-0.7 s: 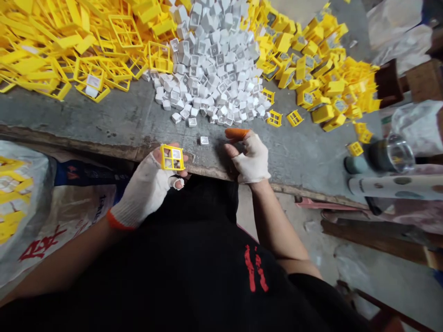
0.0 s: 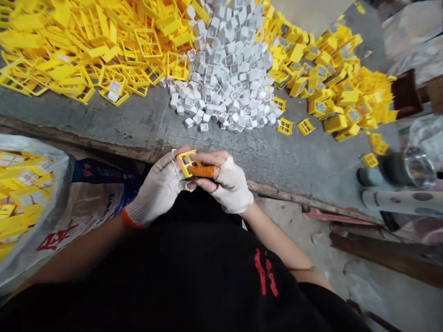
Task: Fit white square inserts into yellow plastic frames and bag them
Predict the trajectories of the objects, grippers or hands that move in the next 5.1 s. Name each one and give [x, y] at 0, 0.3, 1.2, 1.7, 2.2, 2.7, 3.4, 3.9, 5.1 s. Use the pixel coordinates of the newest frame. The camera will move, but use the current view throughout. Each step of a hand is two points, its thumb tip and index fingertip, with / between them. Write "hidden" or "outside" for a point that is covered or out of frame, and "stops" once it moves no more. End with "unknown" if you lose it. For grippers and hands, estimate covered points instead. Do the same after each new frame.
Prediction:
yellow four-pane frame: [186, 163] [173, 156] [163, 157] [177, 157] [199, 157] [207, 157] [215, 175] [206, 180] [207, 191]
yellow plastic cover: hidden hidden hidden hidden hidden [332, 113] [237, 171] [222, 182] [210, 181]
white square insert: [190, 168] [178, 161] [168, 161] [182, 162] [203, 163] [211, 163] [219, 181] hidden hidden
white square insert: hidden [201, 129] [160, 163] [173, 163] [193, 160] [202, 160] [212, 180] hidden hidden
white square insert: hidden hidden hidden [192, 146] [196, 150] [204, 151] [212, 169] hidden hidden
left hand: [187, 155]/[187, 150] [169, 142]/[173, 145] [157, 143]/[163, 146] [170, 143]/[176, 148] [201, 148]/[201, 145] [213, 147]/[207, 148] [214, 162]/[216, 157] [214, 171]/[215, 164] [210, 194]/[211, 171]
right hand: [199, 174]/[190, 164] [206, 134]/[203, 130] [198, 125]/[198, 121] [182, 148]/[186, 143] [295, 119]/[284, 111] [328, 121]/[328, 116] [234, 189]/[234, 152] [223, 198]/[216, 166] [218, 207]/[210, 169]

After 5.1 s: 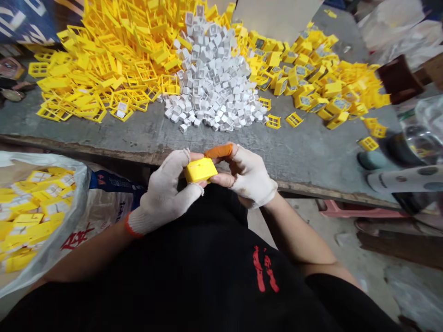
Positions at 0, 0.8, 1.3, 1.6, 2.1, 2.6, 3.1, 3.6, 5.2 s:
yellow four-pane frame: [273, 122] [273, 122] [274, 121] [275, 120] [190, 155] [159, 149] [182, 155] [168, 156] [172, 171]
white square insert: hidden hidden hidden hidden hidden [186, 141] [191, 162] [177, 162] hidden

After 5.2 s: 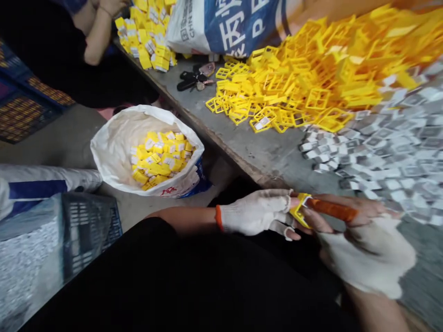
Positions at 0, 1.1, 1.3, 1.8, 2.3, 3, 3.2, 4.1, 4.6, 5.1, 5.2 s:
yellow four-pane frame: [301, 210] [305, 201] [314, 214] [308, 205] [323, 212] [334, 212] [334, 214] [348, 203] [366, 213] [353, 239] [352, 236]
yellow plastic cover: hidden hidden hidden hidden hidden hidden hidden hidden outside [413, 248] [409, 247]
white square insert: hidden [308, 209] [318, 222] [311, 212] [325, 220] [336, 220] [336, 223] [349, 212] [368, 223] [354, 248] [353, 245]
white square insert: hidden [303, 194] [313, 207] [307, 197] [322, 205] [333, 204] [332, 206] [348, 194] [364, 205] [354, 230] [351, 227]
white square insert: hidden [310, 199] [314, 211] [317, 203] [331, 211] [343, 212] [342, 213] [357, 202] [377, 213] [365, 240] [363, 237]
white square insert: hidden hidden hidden hidden [412, 226] [417, 229] [416, 230] outside outside hidden hidden
left hand: [298, 201]/[302, 201] [318, 198]/[297, 190] [327, 212]/[300, 199] [327, 205]/[298, 195] [342, 214]/[313, 202] [354, 212]/[323, 203] [359, 213]/[326, 202] [362, 202]/[347, 189] [405, 223]/[349, 197] [382, 244]/[344, 222] [378, 237]/[344, 221]
right hand: [291, 215]/[277, 195] [313, 193]/[312, 198] [299, 202]/[301, 203] [387, 198]/[379, 193] [439, 231]/[417, 217] [347, 207]/[360, 209] [345, 208]/[348, 210] outside outside [391, 251]/[399, 214] [384, 252]/[399, 222]

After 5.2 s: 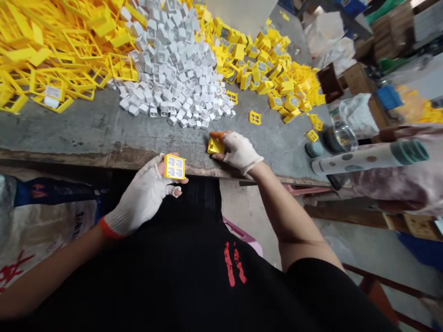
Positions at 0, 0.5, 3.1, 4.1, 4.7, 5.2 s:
yellow four-pane frame: [255, 118] [255, 118] [202, 149] [168, 160] [171, 170] [157, 167]
yellow plastic cover: [216, 146] [189, 164] hidden hidden hidden hidden
white square insert: hidden hidden hidden [179, 158] [166, 166] [155, 173]
left hand: [174, 160]/[174, 159] [177, 164]/[181, 159] [181, 150]/[186, 152] [162, 152]/[168, 150] [169, 172]/[172, 158] [155, 163]/[155, 159]
right hand: [212, 156]/[207, 135] [184, 180]/[181, 154] [198, 159]/[202, 134] [185, 157]/[184, 155] unknown

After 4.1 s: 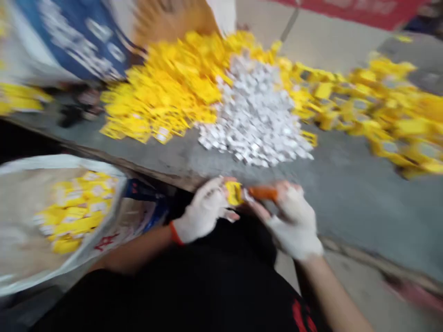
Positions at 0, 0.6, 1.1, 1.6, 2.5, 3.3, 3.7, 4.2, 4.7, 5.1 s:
yellow four-pane frame: [234, 193] [234, 203] [223, 197] [229, 190] [229, 187] [226, 188] [235, 197] [219, 189] [225, 185] [233, 189]
white square insert: [246, 195] [232, 199] [221, 202] [223, 192] [225, 190] [220, 192] [233, 201] [215, 194] hidden hidden
white square insert: hidden hidden hidden hidden [232, 192] [228, 194] [240, 202] [222, 195] hidden hidden
white square insert: hidden hidden hidden hidden hidden [252, 159] [241, 194] [223, 186] hidden hidden
left hand: [235, 188]/[235, 183] [237, 208]/[238, 191] [225, 195]/[223, 189] [225, 183]/[230, 179] [226, 181]/[230, 178] [226, 182]/[225, 179] [238, 190]/[233, 185] [221, 181]/[217, 183] [228, 197]/[224, 177] [239, 204]/[225, 187]

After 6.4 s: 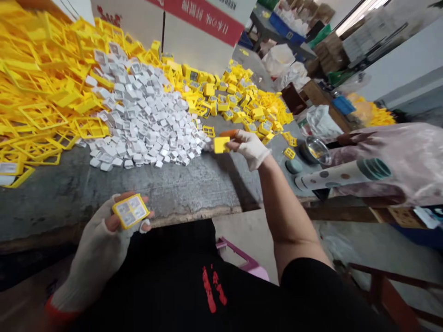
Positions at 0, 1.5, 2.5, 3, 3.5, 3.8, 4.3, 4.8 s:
yellow plastic cover: [221, 145] [156, 233] hidden hidden hidden hidden hidden hidden
yellow four-pane frame: hidden hidden hidden hidden hidden hidden [83, 158] [45, 195]
right hand: [221, 144]/[217, 137] [161, 251]/[152, 222] unknown

